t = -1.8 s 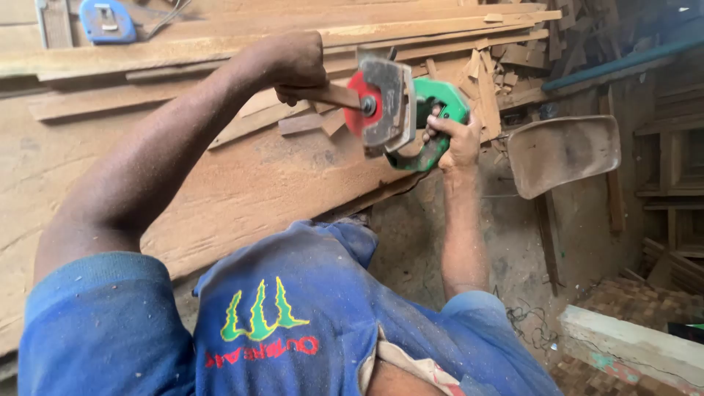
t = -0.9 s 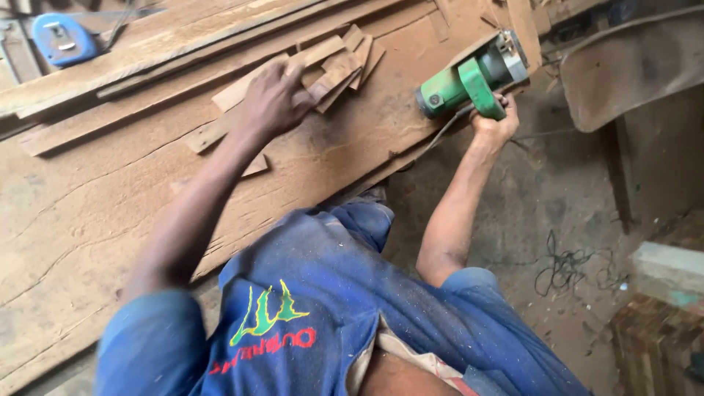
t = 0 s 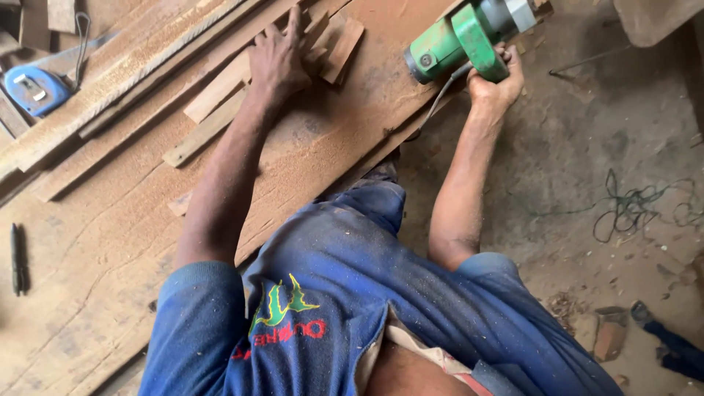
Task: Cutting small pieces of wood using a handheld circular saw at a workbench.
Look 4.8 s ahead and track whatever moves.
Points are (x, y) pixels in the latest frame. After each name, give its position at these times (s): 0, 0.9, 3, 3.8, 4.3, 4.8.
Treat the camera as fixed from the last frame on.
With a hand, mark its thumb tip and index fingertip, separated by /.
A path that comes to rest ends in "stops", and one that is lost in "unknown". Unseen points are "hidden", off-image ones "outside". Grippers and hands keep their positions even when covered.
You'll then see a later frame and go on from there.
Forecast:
green circular saw with red blade: (471, 40) (471, 49) (447, 22) (465, 20) (472, 62) (444, 68)
long reddish-brown wood strip: (137, 27) (137, 27) (137, 27) (137, 27) (137, 27) outside
bunch of small cut wood pieces: (326, 46) (343, 59) hidden hidden hidden hidden
left hand: (312, 76)/(292, 1) (353, 51)/(338, 9) unknown
right hand: (514, 45)/(511, 52) (525, 54)/(520, 61) (497, 13)/(485, 4) (498, 34)/(487, 34) (501, 89)/(498, 79) (476, 93)/(476, 91)

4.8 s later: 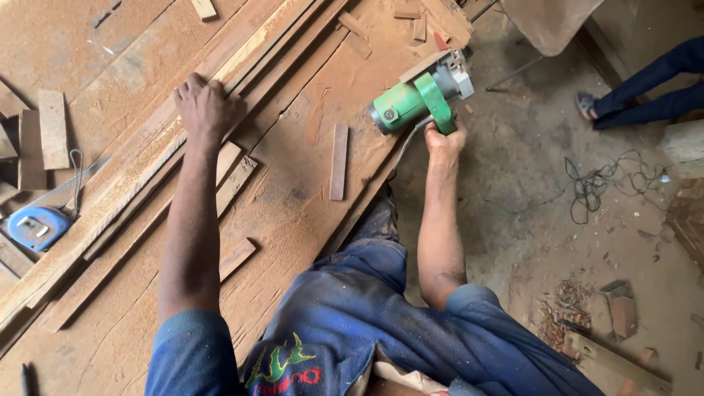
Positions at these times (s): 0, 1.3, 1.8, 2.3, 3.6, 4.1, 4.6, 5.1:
green circular saw with red blade: (425, 96) (449, 78) (433, 60) (440, 83) (383, 68) (376, 50) (371, 62) (371, 68)
long reddish-brown wood strip: (204, 73) hidden hidden (190, 99) hidden hidden (220, 245) (256, 244)
right hand: (457, 112)/(456, 110) (483, 85)/(475, 82) (467, 66)/(458, 64) (474, 95)/(467, 91) (409, 81)/(408, 84) (400, 66)/(400, 68) (399, 72)/(399, 77) (400, 80)/(397, 82)

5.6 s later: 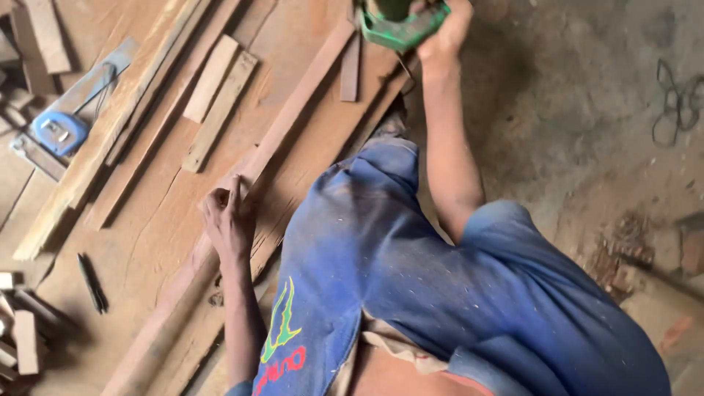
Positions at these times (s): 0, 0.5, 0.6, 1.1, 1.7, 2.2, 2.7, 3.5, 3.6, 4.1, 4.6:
green circular saw with red blade: (398, 18) (418, 19) (418, 16) (421, 5) outside outside (397, 10) (379, 6) stops
long reddish-brown wood strip: (233, 204) (225, 213) (223, 212) (213, 228) (207, 229) (209, 230) (292, 155) (289, 124) (287, 127) (288, 126) (284, 144)
left hand: (248, 208)/(229, 178) (230, 211)/(224, 200) (226, 209)/(224, 198) (232, 215)/(223, 194) (223, 230)/(213, 211) (215, 226)/(205, 208) (293, 160)/(288, 141) (290, 137)/(280, 114) (289, 137)/(280, 118) (288, 144)/(278, 122) (285, 160)/(274, 136)
right hand: outside outside (457, 0)/outside (458, 9)/outside (438, 13)/(428, 7) (439, 17)/(428, 8) (432, 30)/(425, 22) (409, 29)/(405, 25) (407, 32)/(403, 27) (407, 30)/(406, 25) (405, 25)/(405, 24)

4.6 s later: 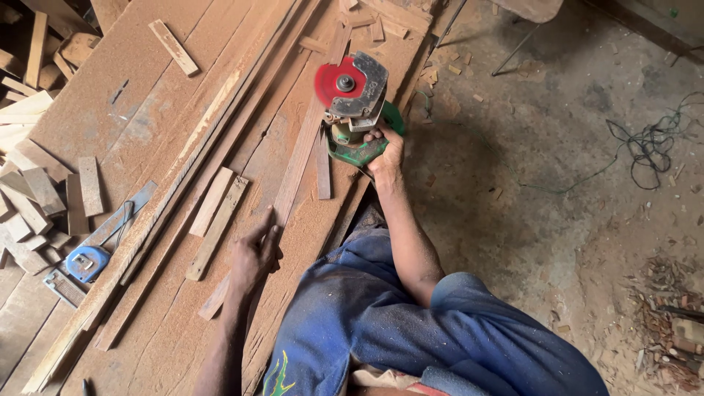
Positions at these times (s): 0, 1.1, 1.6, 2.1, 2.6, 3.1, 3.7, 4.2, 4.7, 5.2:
green circular saw with red blade: (356, 108) (355, 106) (366, 96) (387, 95) (391, 97) (333, 124) (315, 144) (312, 141) (303, 141) (337, 69)
long reddish-brown wood strip: (278, 218) (271, 243) (264, 249) (234, 269) (219, 273) (195, 280) (202, 282) (210, 288) (218, 292) (157, 273)
left hand: (278, 231)/(271, 211) (271, 259)/(264, 239) (262, 275)/(256, 254) (221, 306)/(221, 281) (209, 296)/(205, 276) (190, 286)/(191, 275) (204, 269)/(205, 258) (214, 275)/(218, 262) (225, 278)/(225, 262) (156, 296)/(162, 275)
right hand: (382, 120)/(381, 119) (381, 117)/(379, 117) (394, 111)/(389, 105) (414, 112)/(410, 107) (419, 113)/(413, 111) (361, 115)/(353, 95) (333, 133)/(320, 108) (326, 128)/(315, 106) (315, 126)/(305, 107) (368, 59)/(363, 56)

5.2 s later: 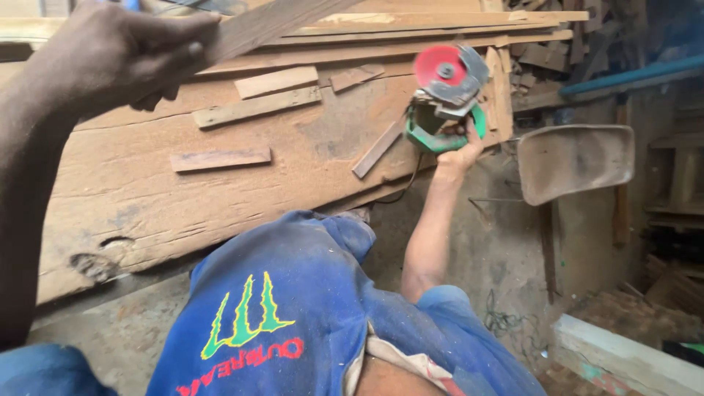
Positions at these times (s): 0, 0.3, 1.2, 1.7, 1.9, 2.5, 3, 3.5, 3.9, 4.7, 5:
green circular saw with red blade: (447, 97) (475, 129) (449, 97) (417, 104) (429, 122) (437, 126) (435, 123) (432, 121) (428, 116) (423, 121) (421, 117)
long reddish-brown wood strip: (220, 42) (123, 83) (69, 128) (229, 53) (255, 68) (335, 111) (362, 108) (359, 104) (345, 105) (319, 121) (306, 127)
left hand: (199, 59)/(213, 48) (224, 47)/(235, 30) (289, 19)/outside (184, 65)/(205, 53) (207, 78)/(228, 63) (325, 115)/(336, 96) (359, 112)/(369, 92) (355, 110)/(362, 88) (342, 112)/(353, 88) (317, 130)/(325, 104) (306, 137)/(310, 109)
right hand: (471, 118)/(469, 113) (437, 106)/(426, 96) (460, 124)/(456, 122) (425, 135)/(423, 126) (434, 151)/(432, 146) (434, 157)/(432, 154) (429, 150)/(428, 151) (426, 148)/(424, 147) (422, 147)/(419, 149) stops

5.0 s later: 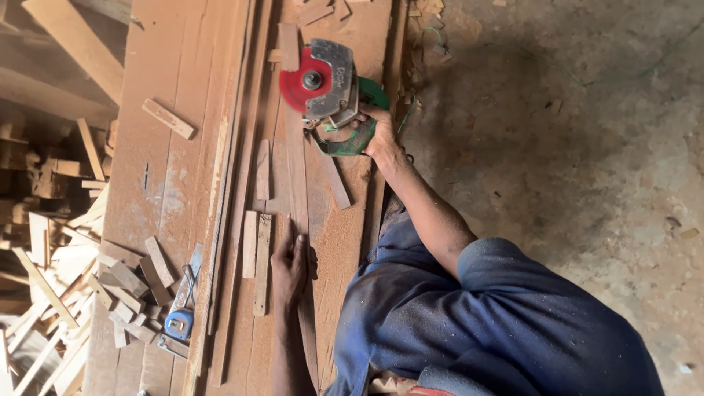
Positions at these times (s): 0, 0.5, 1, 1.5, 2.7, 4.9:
green circular saw with red blade: (329, 95) (329, 98) (326, 94) (348, 60) (295, 147) hidden
long reddish-brown wood strip: (300, 231) (302, 235) (299, 240) (266, 251) (226, 288) hidden
left hand: (305, 238)/(290, 219) (307, 249)/(292, 229) (304, 261)/(290, 240) (256, 281)/(258, 261) (216, 288)/(219, 275) unknown
right hand: (363, 104)/(363, 105) (361, 103)/(362, 103) (358, 99)/(358, 101) (379, 73)/(380, 75) (307, 133)/(288, 113) unknown

